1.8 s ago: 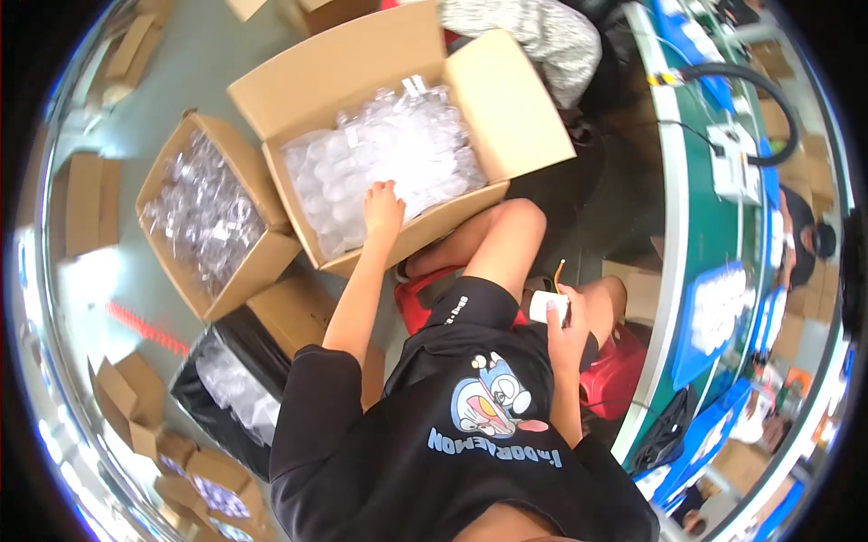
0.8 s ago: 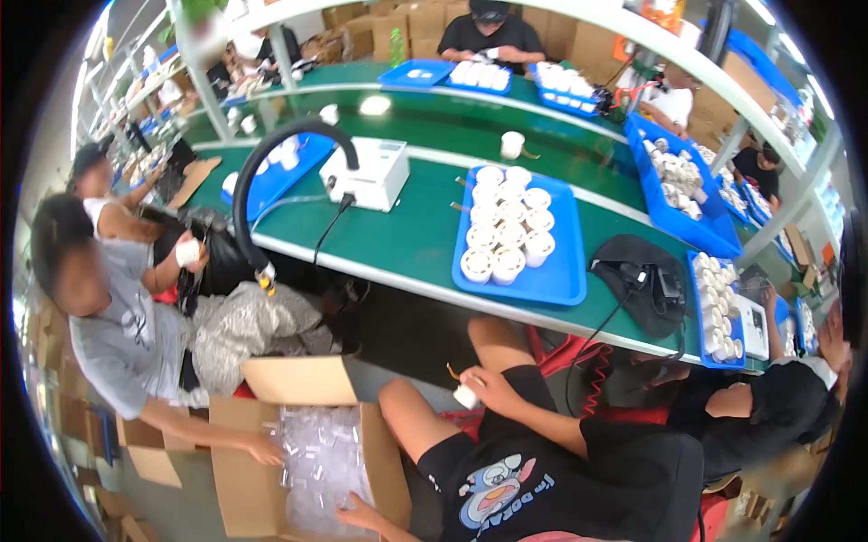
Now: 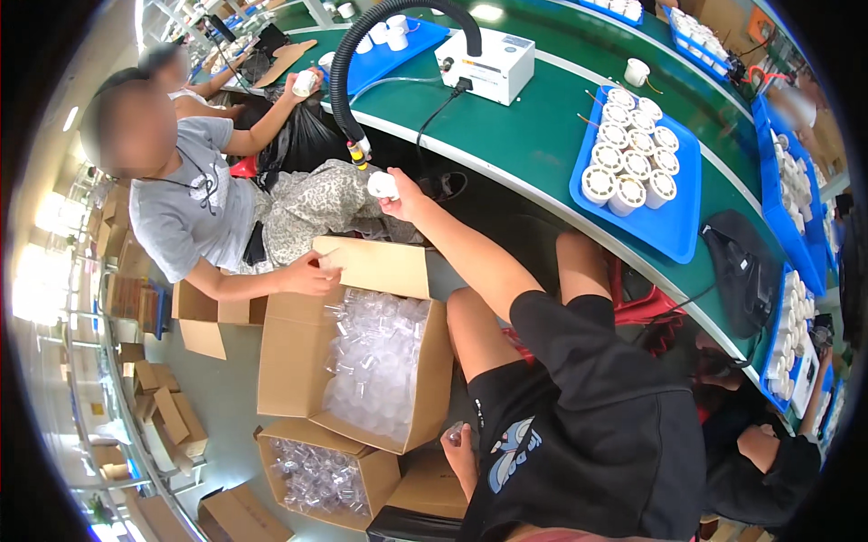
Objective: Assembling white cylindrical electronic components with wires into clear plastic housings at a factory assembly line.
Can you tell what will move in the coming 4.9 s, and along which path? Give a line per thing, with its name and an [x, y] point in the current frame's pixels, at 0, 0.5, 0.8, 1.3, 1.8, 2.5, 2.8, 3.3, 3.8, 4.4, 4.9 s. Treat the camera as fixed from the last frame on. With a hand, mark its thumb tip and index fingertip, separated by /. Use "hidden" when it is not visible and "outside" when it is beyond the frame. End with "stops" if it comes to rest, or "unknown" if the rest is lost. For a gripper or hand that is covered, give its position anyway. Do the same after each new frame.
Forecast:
white cylindrical component with wires: [384, 186] [521, 290] [531, 326] [551, 316] [585, 333] [604, 318] [599, 318] [584, 319] [577, 317] [570, 319] [584, 315]
clear plastic housing: [453, 436] [425, 272] [349, 193] [491, 273] [540, 304] [560, 316] [566, 324] [563, 322] [571, 320] [568, 321] [583, 317]
left hand: [466, 427]/[457, 428] [448, 272]/[424, 258] [374, 188]/[360, 194] [485, 258]/[493, 261] [562, 304]/[540, 281] [547, 299]/[552, 295] [557, 305]/[559, 304] [557, 304]/[554, 305] [564, 309]/[559, 302] [564, 315]/[556, 305] [573, 316]/[568, 298]
right hand: [392, 166]/[382, 180] [530, 267]/[517, 278] [540, 304]/[524, 315] [564, 296]/[548, 306] [581, 338]/[580, 312] [606, 338]/[598, 317] [604, 337]/[598, 315] [598, 337]/[604, 299] [596, 328]/[593, 299] [594, 324]/[586, 300] [577, 342]/[595, 292]

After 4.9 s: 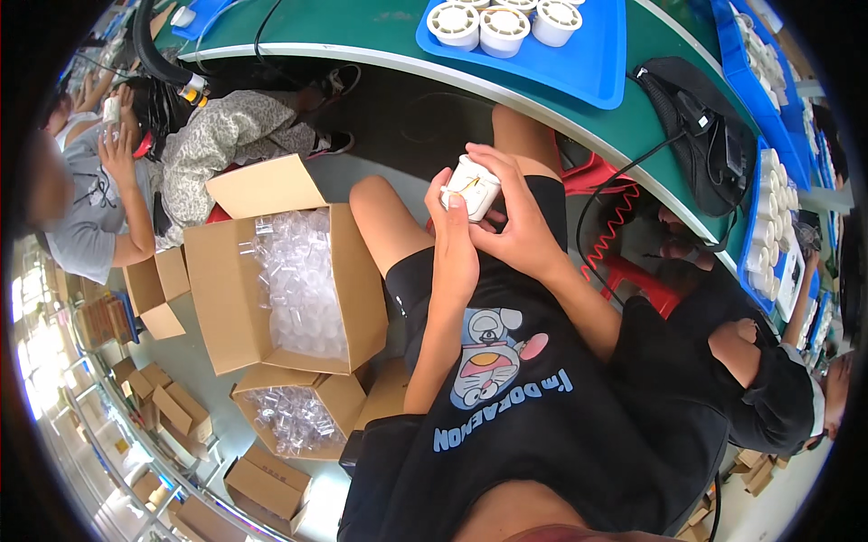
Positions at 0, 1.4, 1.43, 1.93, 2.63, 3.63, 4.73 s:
white cylindrical component with wires: [471, 188] [472, 189] [471, 189] [475, 190] [482, 174] [479, 177] [476, 179]
clear plastic housing: [469, 191] [472, 192] [471, 192] [475, 193] [482, 177] [479, 180] [476, 182]
left hand: [452, 193]/[452, 170] [479, 218]/[436, 166] [481, 220]/[436, 167] [439, 209]/[473, 178] [503, 206]/[453, 161] [461, 184]/[465, 156] [424, 163]/[473, 145]
right hand: [467, 224]/[474, 157] [476, 228]/[488, 154] [475, 229]/[488, 154] [467, 233]/[492, 153] [475, 212]/[497, 137] [479, 210]/[496, 139] [476, 217]/[487, 150]

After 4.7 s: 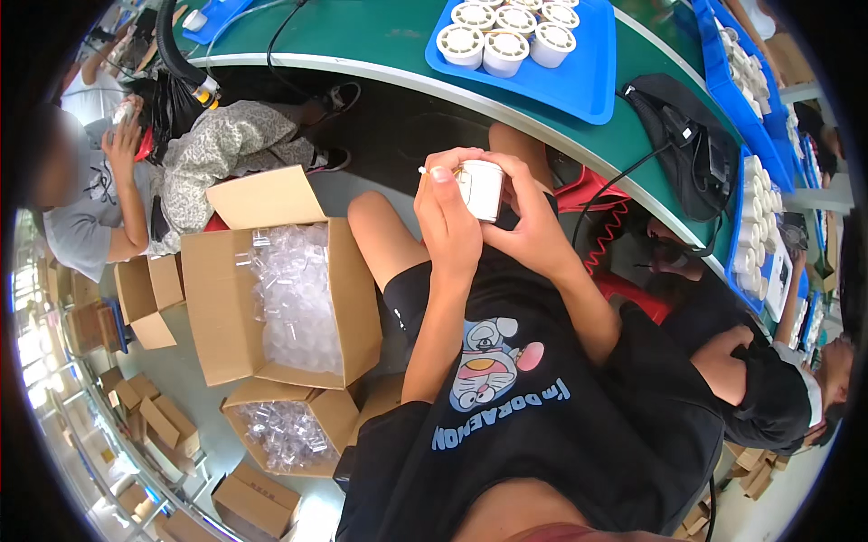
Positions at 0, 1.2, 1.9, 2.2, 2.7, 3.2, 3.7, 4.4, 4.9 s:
white cylindrical component with wires: [479, 190] [632, 2] outside stops
clear plastic housing: [479, 192] [632, 3] outside stops
white cylindrical component with wires: [552, 45] [552, 45] [552, 45] [574, 46] [600, 33] [292, 113] [260, 115] [447, 202] [464, 204]
clear plastic housing: hidden hidden hidden hidden hidden [330, 364] [388, 346] [241, 142] [257, 113]
left hand: [434, 173]/[475, 159] [412, 288]/[366, 291] [409, 280]/[389, 276] [323, 317]/[320, 319] [320, 312]/[308, 325] [319, 378]/[320, 361] [367, 354]/[378, 336] [266, 128]/[244, 136] [273, 103]/[253, 112]
right hand: [478, 226]/[488, 164] [622, 8]/[646, 1] [546, 52]/[563, 39] [569, 32]/[598, 26] [620, 29]/[637, 19] [298, 93]/[292, 106] [267, 99]/[256, 112] [453, 180]/[444, 191] [474, 185]/[464, 194]

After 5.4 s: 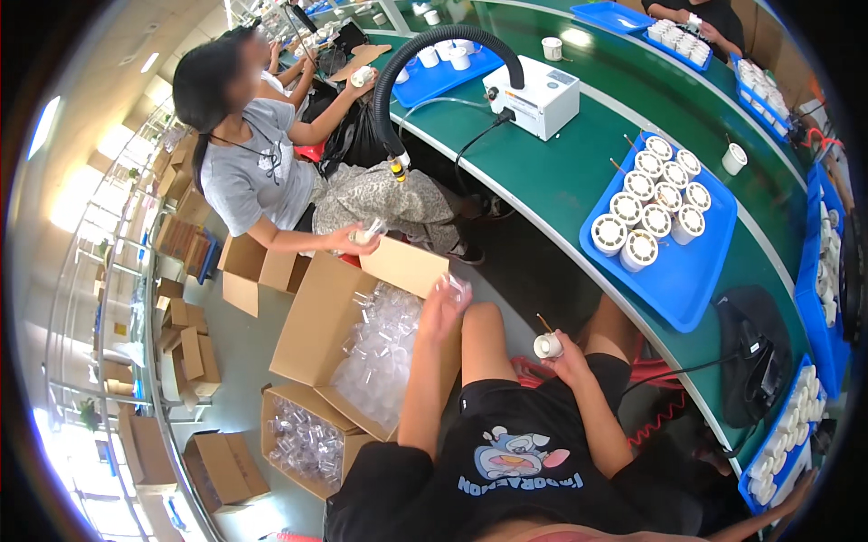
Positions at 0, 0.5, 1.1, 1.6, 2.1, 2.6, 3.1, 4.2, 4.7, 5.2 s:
white cylindrical component with wires: [548, 346] [529, 354] [598, 365] [554, 370] [541, 375] [531, 376] [530, 371] [543, 364] [538, 359] [532, 358]
clear plastic housing: [453, 289] [470, 365] [521, 360] [520, 374] [517, 378] [525, 379] [525, 374] [540, 366] [536, 360] [530, 359]
left hand: [449, 282]/[456, 275] [448, 356]/[476, 346] [532, 383]/[519, 336] [529, 398]/[519, 351] [535, 403]/[515, 353] [541, 403]/[519, 354] [542, 396]/[520, 353] [544, 397]/[526, 347] [535, 393]/[511, 345] [530, 389]/[505, 343]
right hand: [563, 330]/[552, 335] [536, 340]/[533, 338] [593, 381]/[596, 350] [557, 390]/[559, 356] [558, 392]/[560, 346] [554, 389]/[549, 345] [555, 378]/[544, 343] [557, 367]/[552, 336] [568, 367]/[557, 342] [564, 364]/[554, 343]

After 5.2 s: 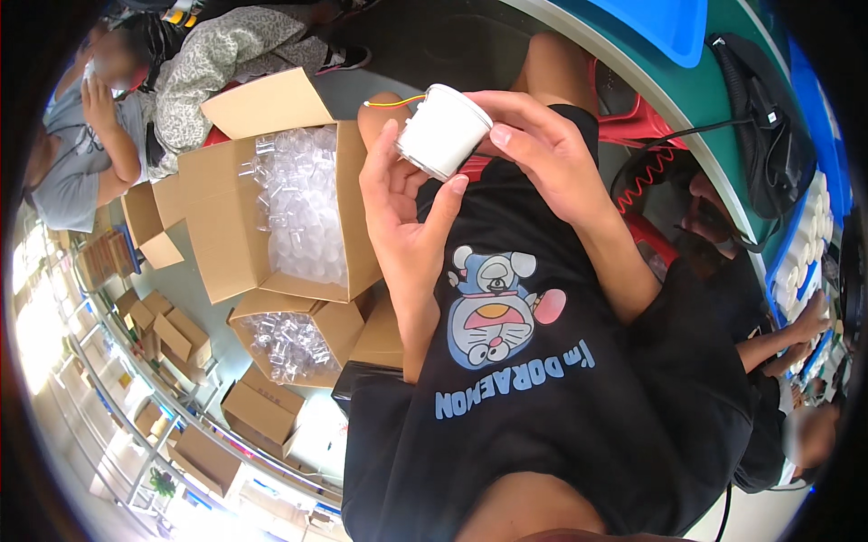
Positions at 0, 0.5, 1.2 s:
right hand: [502, 126]/[472, 98] [496, 132]/[468, 104] [491, 146]/[470, 102]

